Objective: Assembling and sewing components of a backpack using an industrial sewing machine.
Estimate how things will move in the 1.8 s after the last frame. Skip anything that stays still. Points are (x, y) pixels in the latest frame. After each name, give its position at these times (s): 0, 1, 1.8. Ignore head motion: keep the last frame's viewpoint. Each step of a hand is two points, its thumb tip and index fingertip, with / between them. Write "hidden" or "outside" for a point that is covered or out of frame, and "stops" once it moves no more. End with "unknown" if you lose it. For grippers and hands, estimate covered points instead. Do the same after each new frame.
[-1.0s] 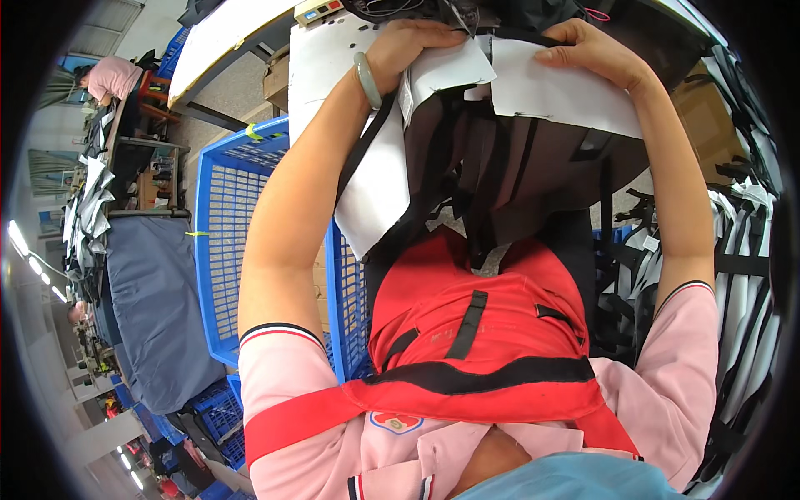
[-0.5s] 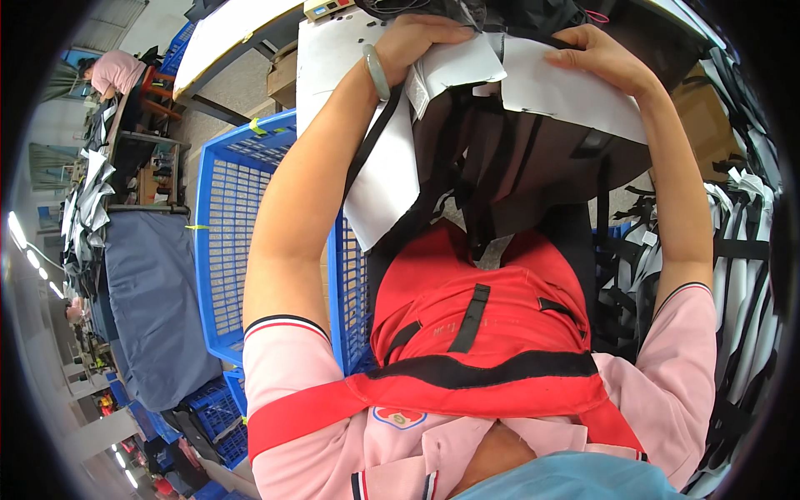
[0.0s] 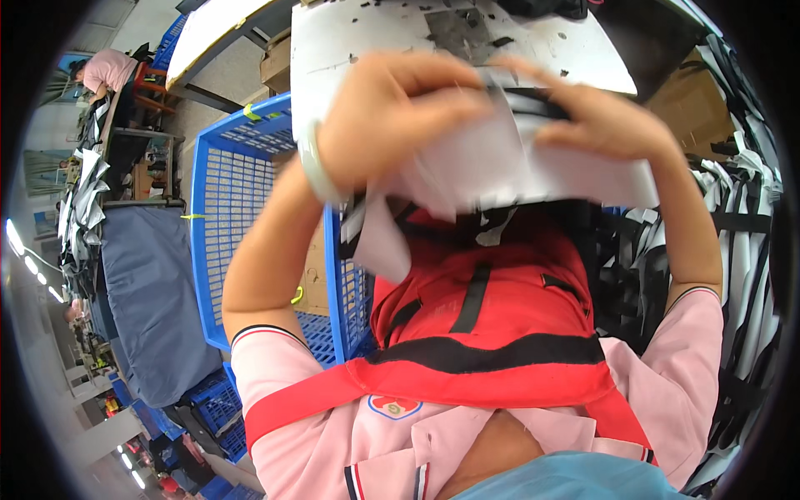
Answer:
white and gray backpack panel with black straps: (500, 169) (532, 201) (773, 234)
dark gray fabric pocket panel: hidden (401, 259) (372, 221)
left hand: (472, 116)/(474, 92) (399, 152)/(390, 151) (416, 160)/(414, 151)
right hand: (532, 122)/(505, 60) (530, 193)/(494, 148) unknown

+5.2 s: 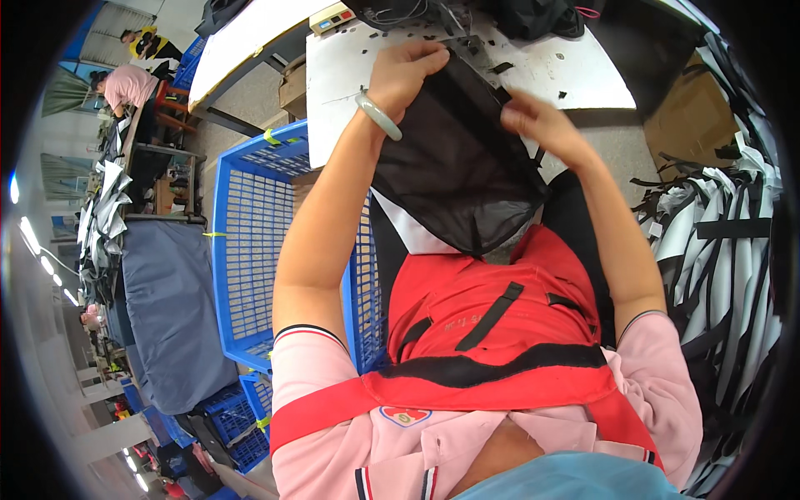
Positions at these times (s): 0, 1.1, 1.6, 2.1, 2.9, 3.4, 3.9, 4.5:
large blue plastic crate with cardboard liner: (294, 250) (294, 250) (294, 250) (294, 250) (313, 287) (306, 260) (312, 271) (304, 245)
left hand: (451, 57)/(448, 51) (369, 202)/(378, 190) (498, 252)/(504, 250) (466, 230)/(471, 222) (332, 371)/(311, 382) (345, 337)/(321, 352) (347, 346)/(348, 353) (362, 344)/(379, 343)

